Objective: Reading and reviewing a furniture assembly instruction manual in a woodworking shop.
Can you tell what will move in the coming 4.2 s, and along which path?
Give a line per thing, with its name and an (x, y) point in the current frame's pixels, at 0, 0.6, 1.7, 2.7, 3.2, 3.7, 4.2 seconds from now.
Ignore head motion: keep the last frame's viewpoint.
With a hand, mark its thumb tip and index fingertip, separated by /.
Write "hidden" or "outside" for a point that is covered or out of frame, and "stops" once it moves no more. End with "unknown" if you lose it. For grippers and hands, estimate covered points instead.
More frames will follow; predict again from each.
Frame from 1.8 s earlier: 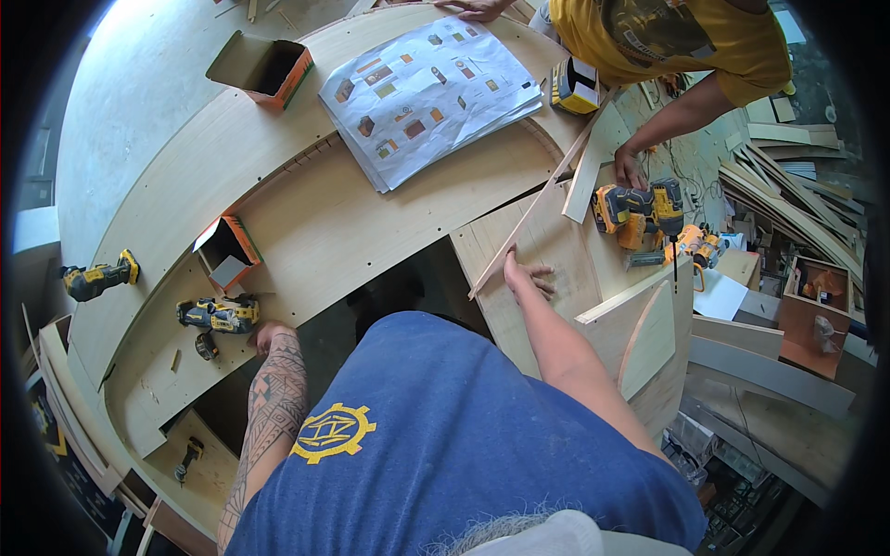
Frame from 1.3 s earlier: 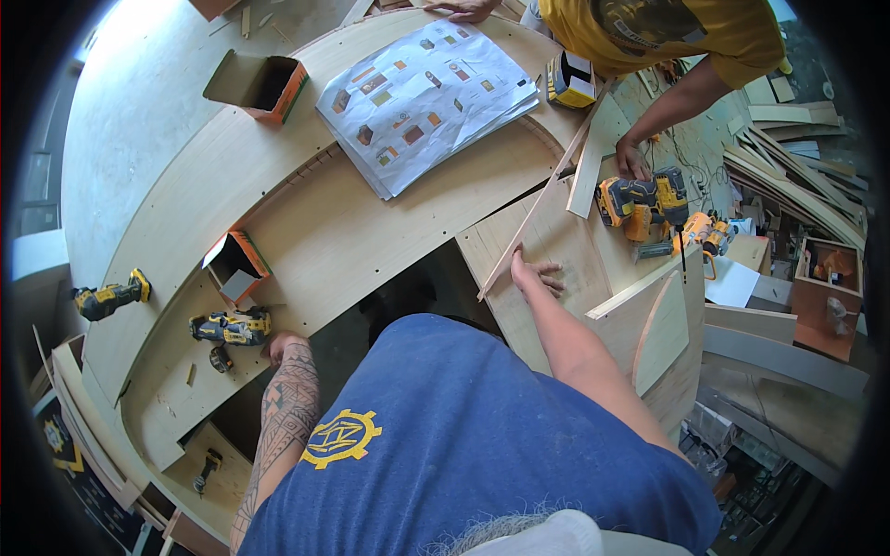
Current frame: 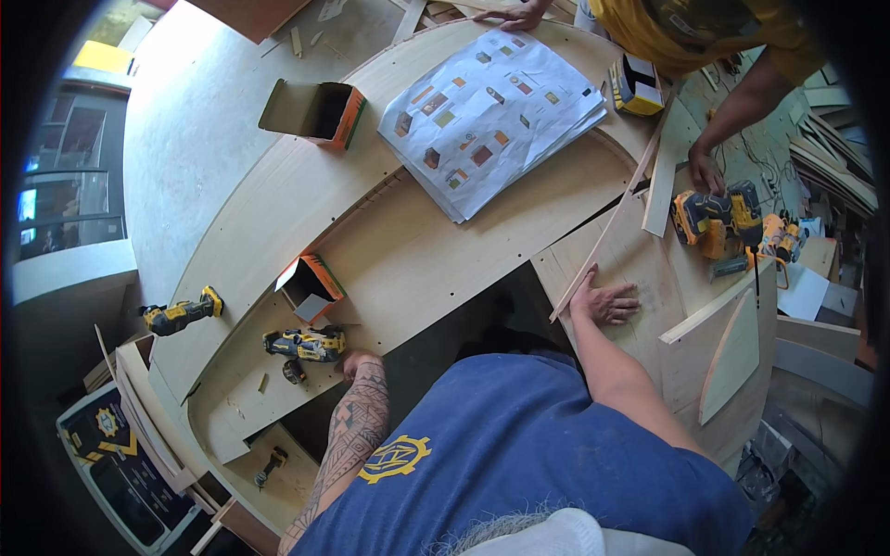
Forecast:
left hand: (365, 375)/(359, 368) (369, 364)/(359, 362) (360, 394)/(364, 394) (363, 371)/(360, 357) (365, 366)/(360, 359) stops

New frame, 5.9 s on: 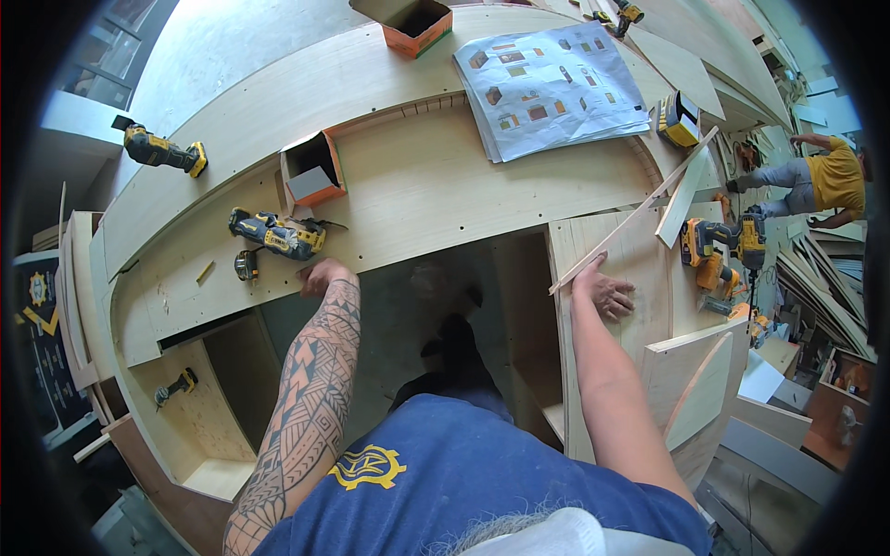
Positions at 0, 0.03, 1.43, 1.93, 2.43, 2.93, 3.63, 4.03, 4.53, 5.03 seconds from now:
left hand: (316, 299)/(316, 287) (316, 298)/(317, 286) (313, 291)/(311, 282) (309, 301)/(306, 289) (320, 293)/(318, 283) (301, 281)/(296, 274) (308, 289)/(306, 283) (309, 303)/(308, 287) stops

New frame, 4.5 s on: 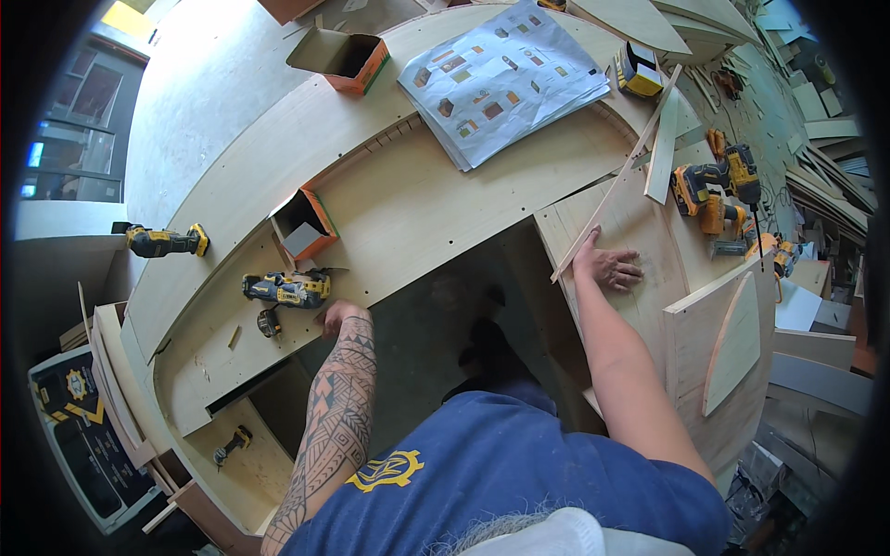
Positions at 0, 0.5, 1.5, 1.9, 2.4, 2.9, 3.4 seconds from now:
left hand: (341, 338)/(338, 326) (341, 338)/(338, 324) (343, 339)/(339, 325) (342, 338)/(339, 324) (344, 338)/(345, 323) (343, 339)/(342, 325) (336, 314)/(332, 308)

